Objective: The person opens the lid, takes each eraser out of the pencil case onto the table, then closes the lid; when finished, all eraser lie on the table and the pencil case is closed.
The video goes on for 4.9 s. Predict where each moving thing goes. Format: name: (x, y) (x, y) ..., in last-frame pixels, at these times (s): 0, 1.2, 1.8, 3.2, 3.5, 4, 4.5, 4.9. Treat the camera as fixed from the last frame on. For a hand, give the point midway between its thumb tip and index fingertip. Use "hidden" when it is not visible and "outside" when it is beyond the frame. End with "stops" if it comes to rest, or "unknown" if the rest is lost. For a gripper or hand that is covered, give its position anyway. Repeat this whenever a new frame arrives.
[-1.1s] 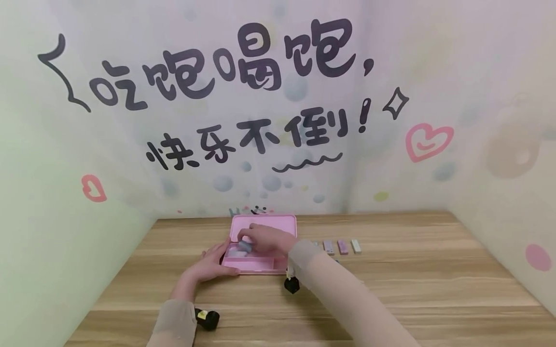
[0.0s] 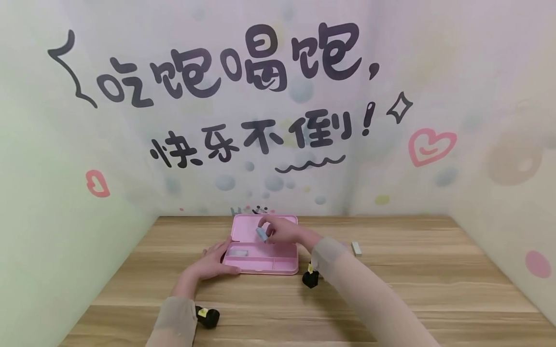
light blue eraser: (261, 234) (289, 240) (314, 248) (350, 267) stops
right hand: (262, 235) (289, 241) (313, 250) (350, 266) stops

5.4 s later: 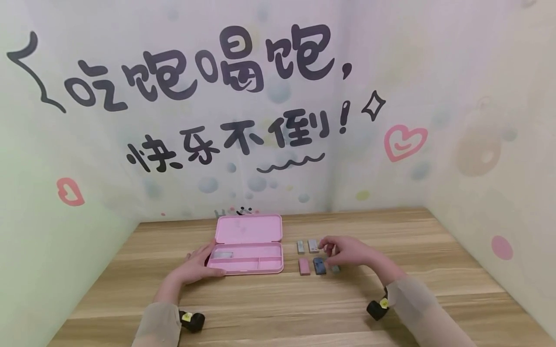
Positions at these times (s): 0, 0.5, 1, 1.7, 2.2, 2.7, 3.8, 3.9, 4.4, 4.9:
right hand: (321, 256) (280, 245) (246, 242) (229, 249) (224, 251) (224, 253) (221, 254) (222, 255) (225, 254) (226, 252)

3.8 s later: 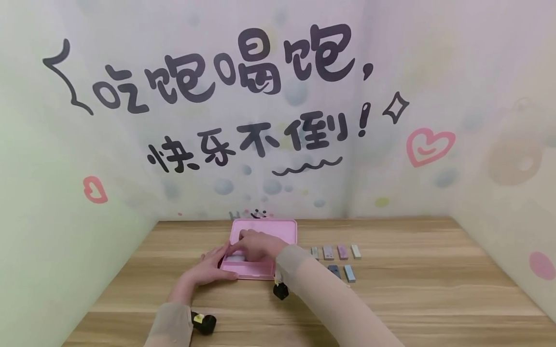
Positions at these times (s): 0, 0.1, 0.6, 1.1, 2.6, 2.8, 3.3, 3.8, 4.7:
pale lavender eraser: (235, 257) (235, 257) (236, 257) (239, 256) (307, 246) (317, 249) (342, 256) (359, 262) (365, 269)
right hand: (235, 256) (235, 257) (238, 256) (239, 254) (307, 247) (319, 250) (343, 258) (359, 263) (366, 270)

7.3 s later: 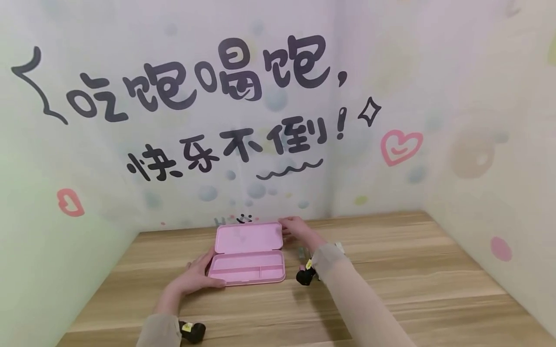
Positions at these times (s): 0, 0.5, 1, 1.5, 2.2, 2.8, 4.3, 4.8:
pink pencil case: (248, 254) (248, 254) (247, 254) (246, 263) (245, 266) (247, 266) (246, 266) hidden
right hand: (278, 221) (276, 220) (270, 218) (266, 241) (266, 259) (266, 262) (267, 265) unknown

